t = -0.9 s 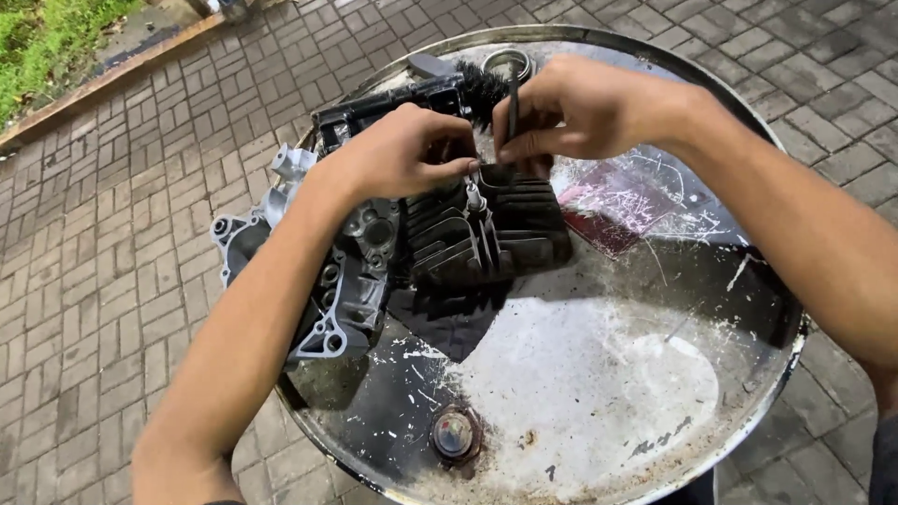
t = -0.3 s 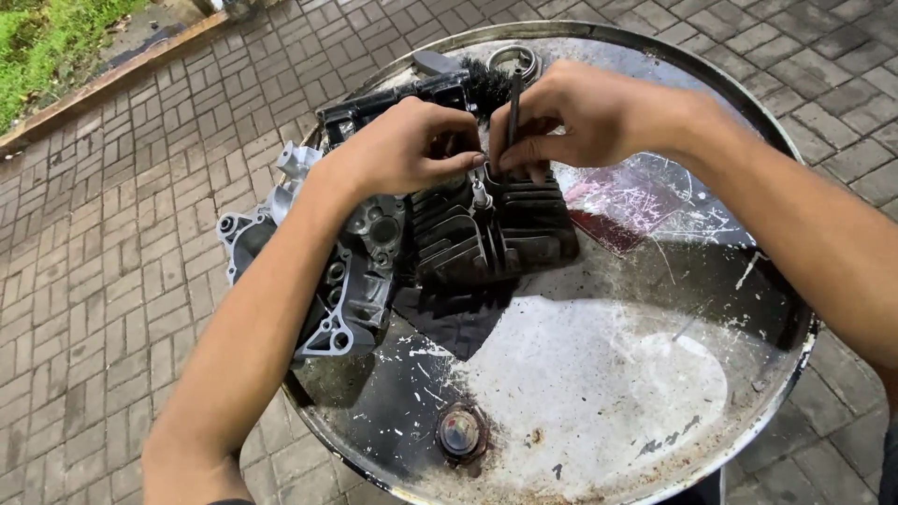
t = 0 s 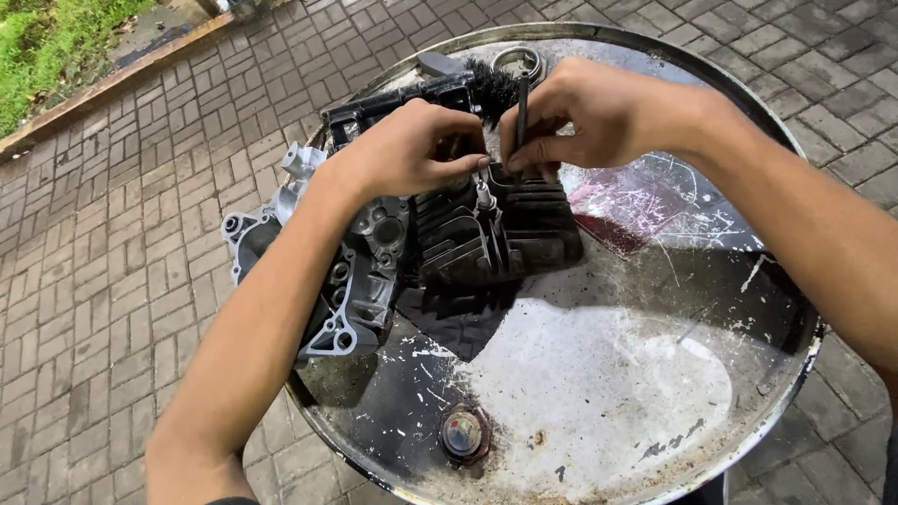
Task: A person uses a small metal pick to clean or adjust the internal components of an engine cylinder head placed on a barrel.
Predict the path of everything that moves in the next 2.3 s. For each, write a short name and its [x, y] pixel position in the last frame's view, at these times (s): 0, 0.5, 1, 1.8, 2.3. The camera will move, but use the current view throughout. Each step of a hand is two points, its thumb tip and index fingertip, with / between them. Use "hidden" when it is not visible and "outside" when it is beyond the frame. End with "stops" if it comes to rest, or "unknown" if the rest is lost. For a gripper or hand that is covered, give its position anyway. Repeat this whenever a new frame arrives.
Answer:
right hand: [514, 170]/[499, 166] [516, 178]/[499, 179] [521, 175]/[518, 170] [518, 186]/[500, 181] [517, 182]/[497, 172]

